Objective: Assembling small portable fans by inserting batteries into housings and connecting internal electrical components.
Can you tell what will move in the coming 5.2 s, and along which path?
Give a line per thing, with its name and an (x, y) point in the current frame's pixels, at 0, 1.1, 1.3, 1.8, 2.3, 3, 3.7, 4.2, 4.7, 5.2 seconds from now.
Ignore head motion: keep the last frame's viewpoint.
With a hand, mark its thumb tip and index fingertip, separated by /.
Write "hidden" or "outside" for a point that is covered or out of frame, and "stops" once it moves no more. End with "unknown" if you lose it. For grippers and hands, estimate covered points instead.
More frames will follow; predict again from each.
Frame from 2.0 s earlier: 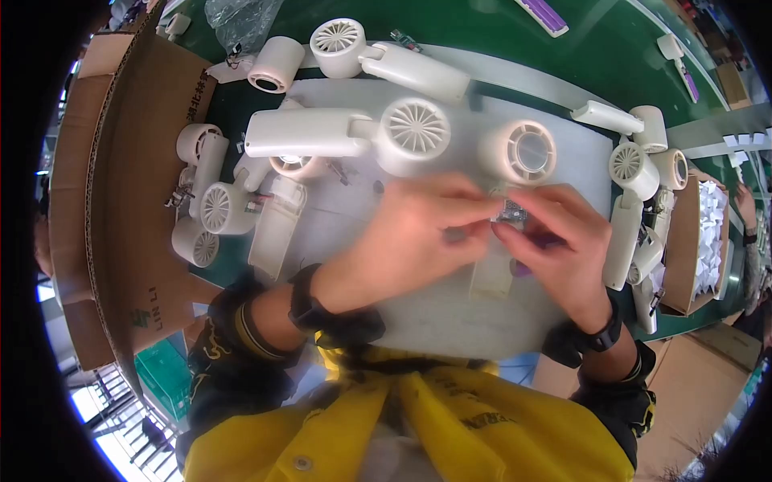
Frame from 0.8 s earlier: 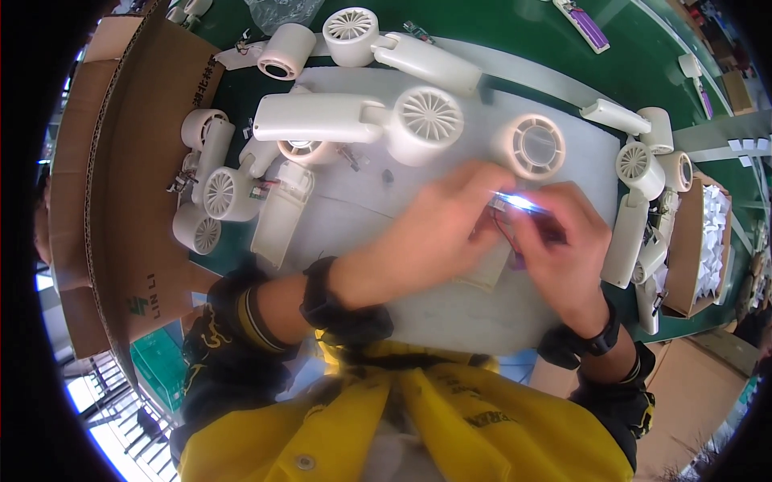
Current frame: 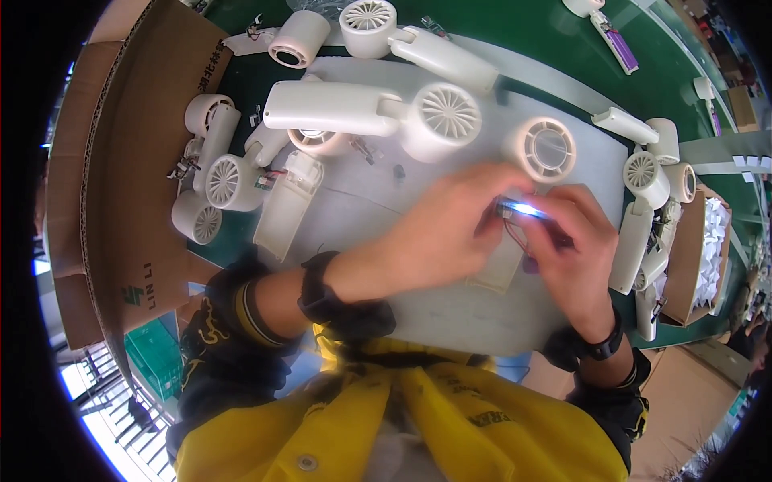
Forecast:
white handheld fan housing: (521, 195) (524, 203) (523, 204) (522, 218) (521, 217) (523, 219) (526, 221) (520, 207) (528, 193) (528, 195)
purple battery pack: (542, 249) (545, 254) (545, 257) (553, 252) (557, 250) (558, 252) (569, 250) (563, 271) (565, 291) (548, 290)
left hand: (494, 221)/(525, 191) (496, 226)/(523, 197) (488, 212)/(523, 201) (497, 222)/(530, 211) (517, 227)/(544, 211) (522, 233)/(549, 212) (525, 231)/(554, 213) (517, 223)/(546, 205) (503, 230)/(536, 205) (505, 233)/(537, 208)
right hand: (521, 220)/(526, 202) (525, 224)/(534, 209) (525, 220)/(539, 210) (560, 242)/(569, 229) (570, 266)/(574, 257) (574, 268)/(576, 259) (723, 256)/(727, 250) (561, 296)/(558, 252) (577, 363)/(548, 245) (549, 338)/(539, 256)

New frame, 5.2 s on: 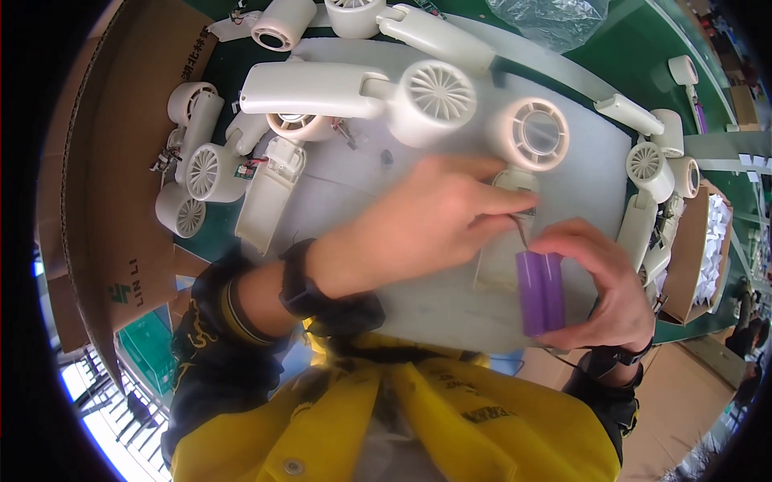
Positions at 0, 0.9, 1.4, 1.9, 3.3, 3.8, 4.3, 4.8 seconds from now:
white handheld fan housing: (519, 187) (511, 184) (503, 178) (512, 166) (656, 16) stops
purple battery pack: (540, 292) (506, 260) (506, 255) (502, 242) (667, 43) stops
white handheld fan housing: (410, 27) (410, 27) (410, 27) (410, 27) (410, 27) (504, 41) (591, 167) (629, 255)
left hand: (497, 226)/(531, 200) (494, 221)/(535, 203) (500, 224)/(535, 206) (505, 242)/(538, 208) (527, 230)/(543, 214) (556, 220)/(567, 202) (581, 195)/(600, 146) (601, 193)/(641, 166)
right hand: (541, 339)/(532, 252) (510, 302)/(517, 249) (514, 290)/(526, 264) (502, 280)/(530, 222) (527, 74)/(536, 41) (592, 78)/(606, 75) (554, 296)/(552, 276) (68, 249)/(74, 220)

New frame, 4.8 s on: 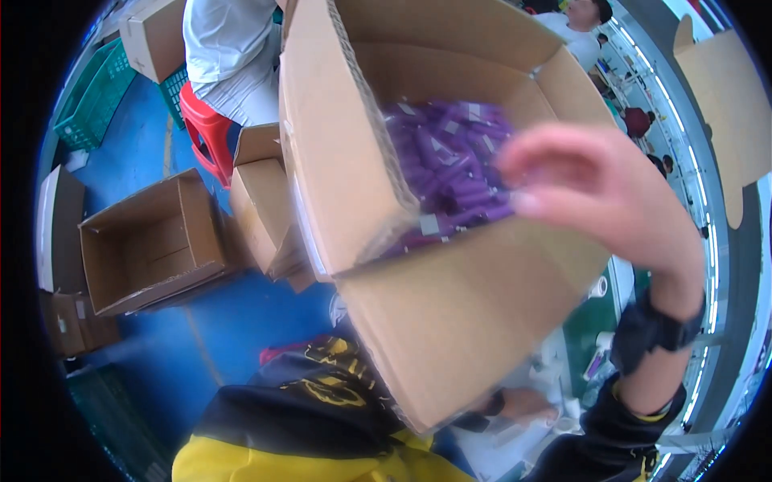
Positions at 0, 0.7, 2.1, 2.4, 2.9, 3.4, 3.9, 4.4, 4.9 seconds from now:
white handheld fan housing: (560, 427) hidden (532, 394) (529, 394) (530, 392) (527, 389) (524, 392) (529, 390) (521, 389)
left hand: (536, 410)/(559, 409) (532, 406)/(544, 404) (497, 401)/(526, 393) (496, 400)/(521, 391) (499, 399)/(513, 391) (497, 394)/(512, 391) (496, 395)/(508, 393) (508, 398)/(510, 392) (501, 390)/(505, 387)
right hand: (522, 212)/(503, 171) (414, 217)/(405, 183) (503, 399)/(517, 404) (500, 406)/(514, 410) (497, 404)/(511, 405) (492, 407)/(506, 405) (516, 403)/(522, 401) (505, 404)/(509, 403) (503, 396)/(505, 396)

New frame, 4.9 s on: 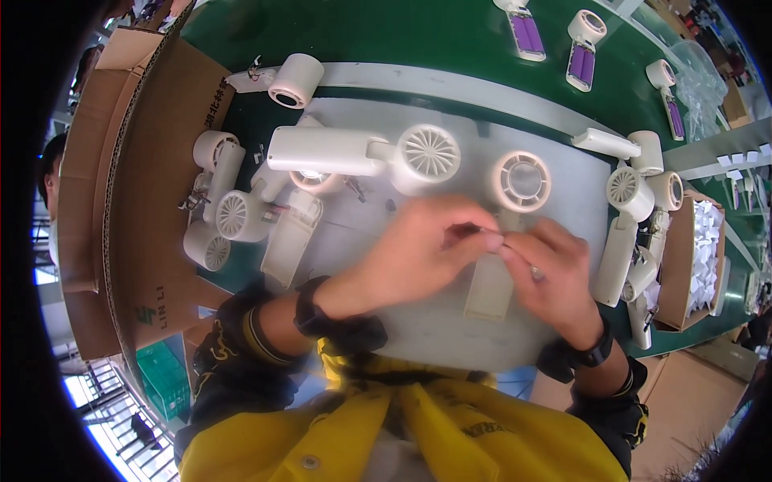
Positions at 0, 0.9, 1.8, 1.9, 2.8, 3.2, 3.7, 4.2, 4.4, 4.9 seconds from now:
purple battery pack: (537, 274) (546, 267) (546, 267) (547, 267) (536, 262) (542, 253) (543, 258) (556, 257) (553, 259) (553, 263)
left hand: (484, 249)/(493, 235) (482, 254)/(506, 215) (481, 251)/(496, 216) (483, 253)/(499, 219) (485, 248)/(510, 218) (482, 246)/(503, 225) (480, 249)/(501, 230) (487, 250)/(513, 220) stops
right hand: (503, 249)/(506, 248) (509, 261)/(507, 251) (508, 258)/(509, 252) (509, 259)/(509, 253) (504, 251)/(515, 227) (503, 245)/(521, 217) (505, 249)/(515, 218) (517, 245)/(524, 228) (518, 250)/(524, 234) (519, 251)/(524, 236)

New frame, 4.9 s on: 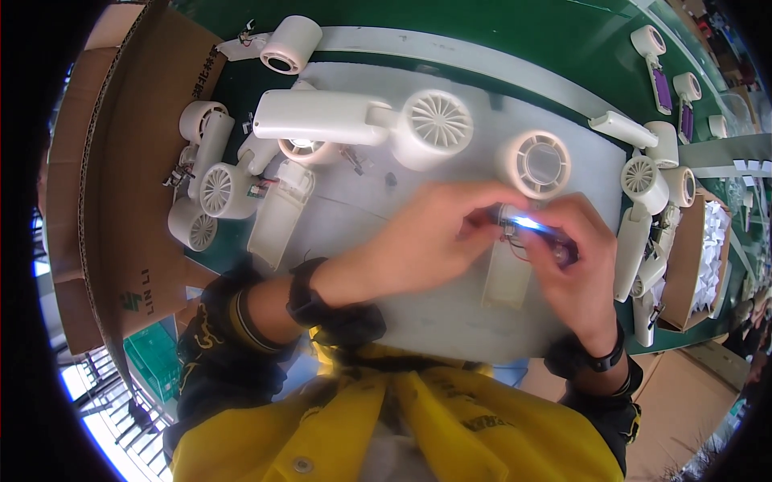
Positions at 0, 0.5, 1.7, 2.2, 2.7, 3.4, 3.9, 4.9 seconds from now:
white handheld fan housing: (522, 213) (522, 211) (512, 225) (513, 221) (514, 217) (513, 216) (520, 222) (515, 222)
purple battery pack: (562, 249) (562, 239) (542, 260) (542, 259) (542, 260) (548, 265) (519, 333) (490, 292)
left hand: (490, 230)/(523, 201) (492, 229)/(530, 217) (508, 240)/(535, 222) (500, 236)/(529, 220) (502, 233)/(530, 215) (508, 232)/(535, 217) (517, 236)/(541, 218) (513, 236)/(538, 223)
right hand: (527, 234)/(532, 219) (525, 235)/(540, 223) (571, 272)/(570, 261) (565, 267)/(567, 259) (565, 267)/(568, 260) (582, 265)/(596, 229) (540, 340)/(546, 240) (513, 309)/(527, 250)

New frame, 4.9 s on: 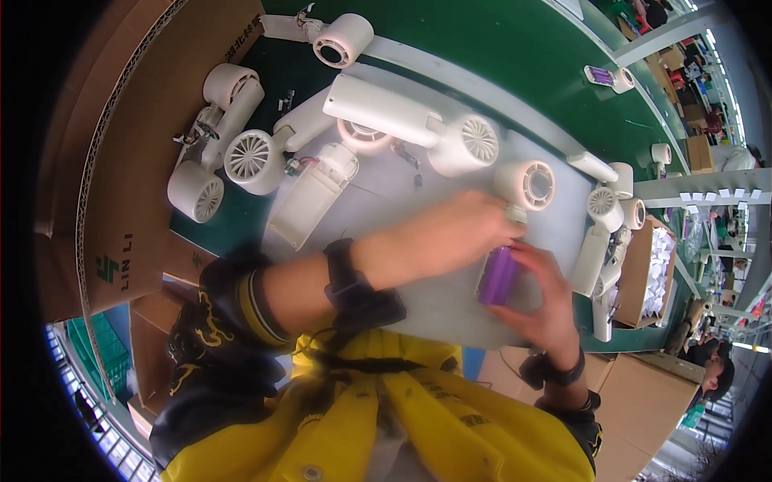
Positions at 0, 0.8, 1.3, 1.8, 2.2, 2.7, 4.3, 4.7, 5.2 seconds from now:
white handheld fan housing: (514, 222) (515, 220) (514, 220) (538, 191) (605, 84) stops
purple battery pack: (498, 275) (501, 267) (497, 264) (527, 233) (601, 94) stops
white handheld fan housing: (417, 125) (417, 125) (417, 125) (417, 125) (426, 128) (616, 207) (538, 219) (512, 224) (512, 206)
purple battery pack: hidden hidden hidden hidden hidden hidden outside (561, 210) (525, 228)
left hand: (501, 239)/(520, 229) (501, 246)/(528, 231) (496, 255)/(525, 232) (524, 247)/(542, 215) (508, 261)/(513, 256) (533, 237)/(532, 235) (455, 290)/(468, 284) (502, 218)/(515, 201) (475, 221)/(485, 200)
right hand: (493, 305)/(512, 251) (496, 297)/(517, 267) (491, 289)/(511, 238) (518, 253)/(542, 206) (474, 178)/(480, 124) (655, 149)/(651, 120) outside (544, 194)/(548, 204) (500, 214)/(522, 209)

